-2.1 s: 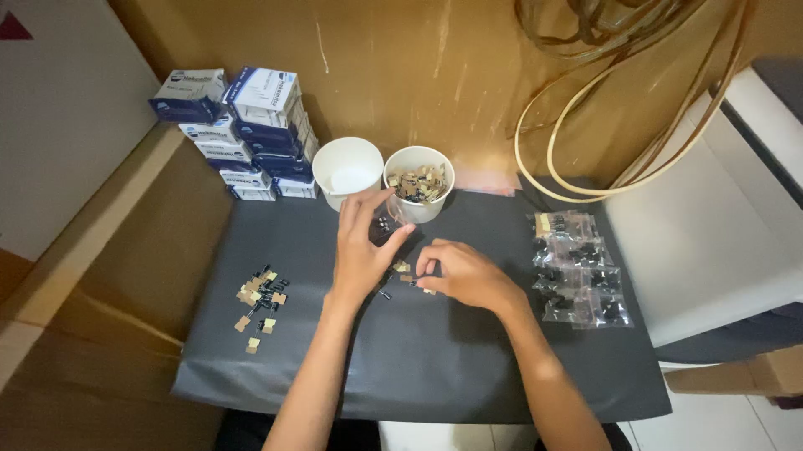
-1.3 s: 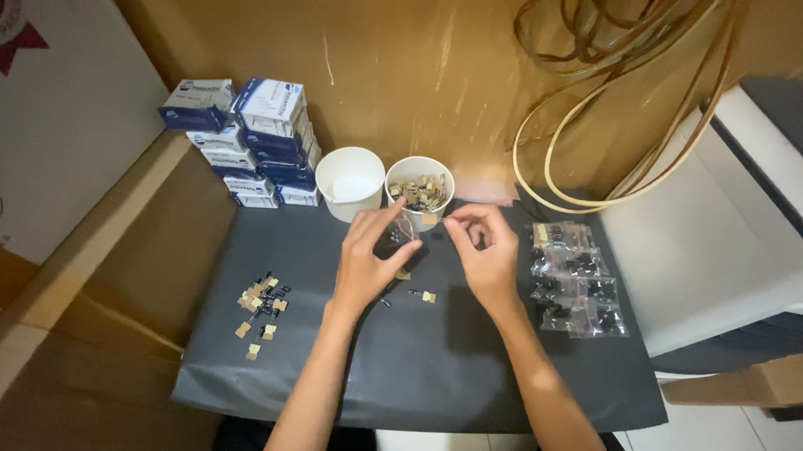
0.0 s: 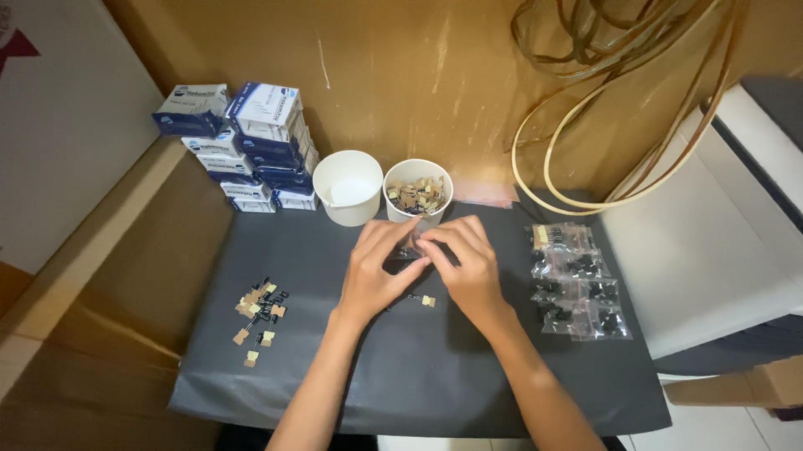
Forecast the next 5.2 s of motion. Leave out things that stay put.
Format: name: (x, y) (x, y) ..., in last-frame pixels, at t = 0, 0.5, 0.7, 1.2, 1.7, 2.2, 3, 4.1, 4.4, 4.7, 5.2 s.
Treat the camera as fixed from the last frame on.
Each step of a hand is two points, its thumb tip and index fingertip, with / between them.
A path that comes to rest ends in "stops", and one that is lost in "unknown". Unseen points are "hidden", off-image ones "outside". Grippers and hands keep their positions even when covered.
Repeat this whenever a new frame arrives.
small clear zip bag: (406, 244) (407, 238) (406, 238) (403, 236) (416, 220) (418, 230) (413, 228) (412, 227) (410, 227) (412, 229) (399, 238)
left hand: (430, 257)/(418, 220) (420, 249)/(407, 214) (419, 251)/(408, 214) (415, 246)/(406, 212) (394, 230)/(374, 190) (391, 229)/(394, 241) (390, 229)/(390, 248) (393, 230)/(396, 240) (388, 225)/(394, 231) (394, 228)/(401, 233) (412, 249)/(405, 214)
right hand: (421, 241)/(423, 239) (425, 239)/(419, 241) (423, 240)/(415, 246) (412, 251)/(404, 240) (429, 234)/(431, 225) (423, 234)/(428, 218) (428, 231)/(434, 218) (428, 231)/(426, 220) (426, 235)/(424, 226) (426, 237)/(421, 228) (413, 244)/(403, 230)

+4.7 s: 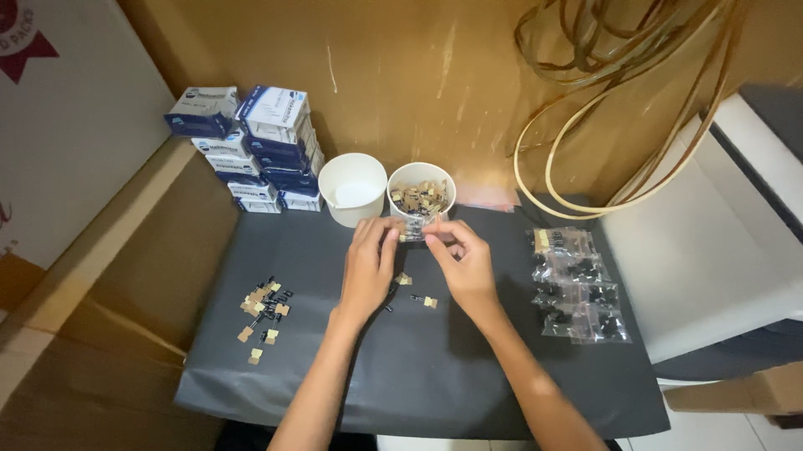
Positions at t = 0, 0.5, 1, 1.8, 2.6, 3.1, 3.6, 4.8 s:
small clear zip bag: (414, 229) (402, 238) (404, 244) (408, 254) (400, 246) (397, 235) (392, 235) (408, 246)
small brass and black clip: (427, 301) (427, 301) (427, 301) (427, 301) (427, 301) (427, 301) hidden (415, 240)
left hand: (396, 228)/(403, 234) (414, 250)/(408, 215) (416, 254)/(415, 226) (417, 258)/(416, 231) (419, 255)/(411, 218) (417, 244)/(396, 212) (414, 241)/(391, 213) (427, 256)/(413, 228)
right hand: (428, 238)/(423, 229) (415, 244)/(405, 230) (404, 260)/(400, 237) (402, 260)/(396, 245) (415, 245)/(400, 234) (438, 232)/(426, 225) (409, 301)/(410, 291) (425, 240)/(425, 236)

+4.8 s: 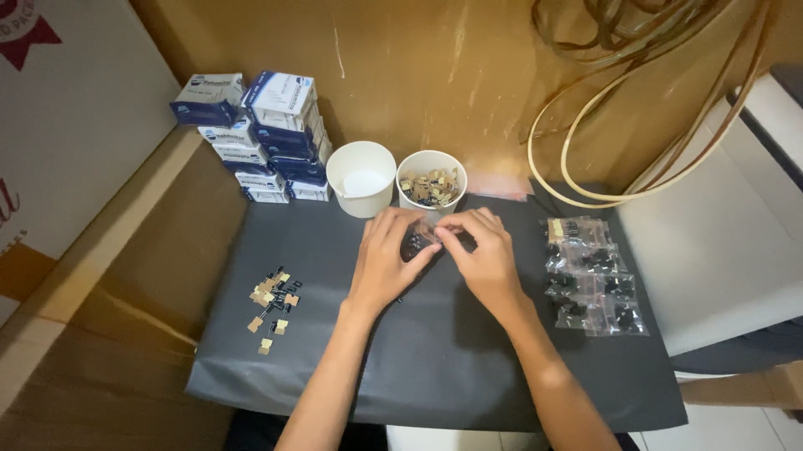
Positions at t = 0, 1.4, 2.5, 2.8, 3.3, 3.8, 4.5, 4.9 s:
small clear zip bag: (419, 238) (422, 236) (403, 225) (406, 228) (409, 241) (396, 246) (405, 276) (408, 278)
small brass and black clip: hidden hidden (417, 272) (422, 280) (456, 229) (445, 219) (424, 244) (418, 258)
left hand: (439, 248)/(424, 219) (439, 249)/(426, 222) (424, 230)/(401, 203) (427, 233)/(403, 207) (401, 218)/(411, 197) (369, 212)/(434, 228) (398, 229)/(443, 273) (404, 229)/(443, 273)
right hand: (437, 231)/(437, 227) (436, 236)/(437, 252) (410, 284)/(413, 276) (405, 287)/(413, 284) (465, 222)/(467, 215) (466, 214)/(467, 206) (439, 237)/(438, 227) (432, 251)/(422, 246)

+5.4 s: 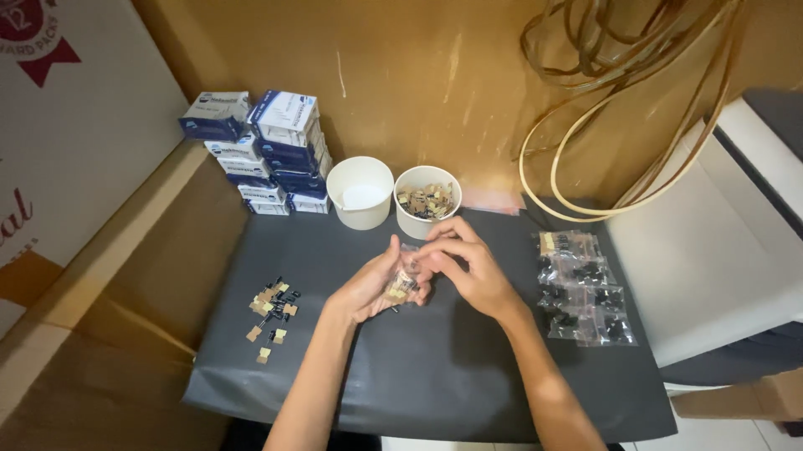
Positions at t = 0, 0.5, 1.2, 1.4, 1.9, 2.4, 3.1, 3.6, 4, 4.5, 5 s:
small clear zip bag: (403, 276) (405, 282) (406, 277) (403, 270) (371, 247) (374, 251) (389, 256) (394, 261) (400, 265) stops
small brass and black clip: (407, 281) (407, 281) (407, 281) (407, 281) (407, 281) (404, 277) (431, 262) (427, 238) (426, 243) (417, 252) hidden
left hand: (397, 235)/(435, 266) (402, 243)/(429, 271) (408, 236)/(421, 257) (400, 233)/(427, 258) (344, 215)/(387, 209) (346, 218)/(390, 215) (367, 220)/(412, 231) (383, 222)/(423, 234) (400, 228)/(428, 253) (407, 230)/(427, 259) (426, 229)/(431, 248)
right hand: (432, 256)/(419, 255) (420, 264)/(420, 273) (414, 271)/(417, 272) (432, 246)/(432, 239) (415, 281)/(416, 276) (402, 284)/(405, 280) (436, 256)/(437, 250) (440, 239)/(445, 234) (439, 237)/(441, 233) (423, 250)/(425, 246) (420, 253)/(418, 248)

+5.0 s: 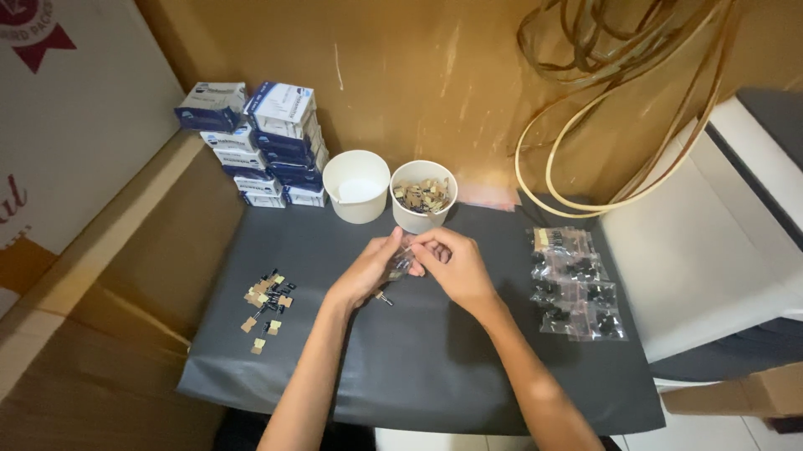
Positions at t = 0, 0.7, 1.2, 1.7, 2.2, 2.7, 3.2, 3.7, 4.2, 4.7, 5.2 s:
small clear zip bag: (400, 261) (398, 264) (398, 263) (403, 265) (410, 243) (409, 255) (403, 262) (384, 239) (384, 239) (384, 241) (401, 264)
small brass and black clip: (381, 297) (381, 297) (381, 297) (381, 297) (381, 297) (381, 297) (381, 297) (381, 297) (388, 294) (411, 244) (430, 232)
left hand: (422, 225)/(427, 244) (425, 214)/(432, 238) (416, 219)/(426, 245) (403, 219)/(431, 232) (423, 252)/(434, 238) (418, 226)/(423, 231) (419, 229)/(424, 241) (367, 205)/(405, 213) (368, 205)/(407, 214) (370, 210)/(405, 219) (402, 233)/(434, 257)
right hand: (416, 249)/(413, 244) (412, 253)/(407, 245) (411, 253)/(404, 241) (410, 259)/(410, 251) (428, 240)/(421, 232) (421, 248)/(413, 242) (413, 255)/(412, 250) (391, 285)/(402, 283) (393, 302)/(398, 293) (416, 243)/(409, 236) (431, 230)/(438, 227)

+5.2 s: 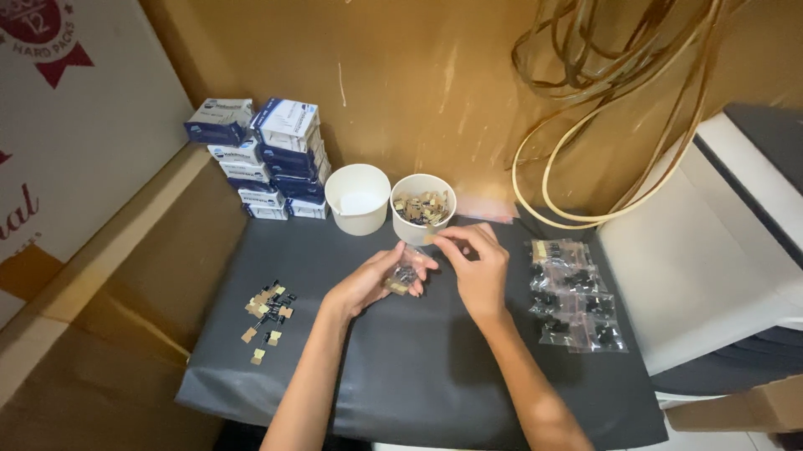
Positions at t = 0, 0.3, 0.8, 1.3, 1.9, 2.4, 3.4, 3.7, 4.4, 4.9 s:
small clear zip bag: (403, 272) (403, 271) (401, 271) (402, 270) (404, 274) (403, 274) (402, 269) (403, 269) (411, 270) (420, 261)
small brass and black clip: (430, 237) (435, 227) (424, 244) (424, 243) (409, 255) (407, 260) hidden hidden hidden hidden
left hand: (404, 241)/(435, 265) (402, 240)/(433, 264) (400, 239)/(432, 261) (400, 238)/(431, 259) (412, 239)/(423, 255) (413, 241)/(422, 255) (405, 237)/(422, 256) (415, 234)/(423, 249) (421, 237)/(433, 256) (420, 254)/(419, 254)
right hand: (432, 238)/(439, 234) (433, 238)/(434, 223) (431, 241)/(441, 241) (437, 238)/(440, 234) (418, 251)/(418, 249) (418, 253)/(412, 250) (416, 255)/(411, 262) (411, 262)/(409, 259) (417, 260)/(416, 253) (428, 248)/(433, 240)

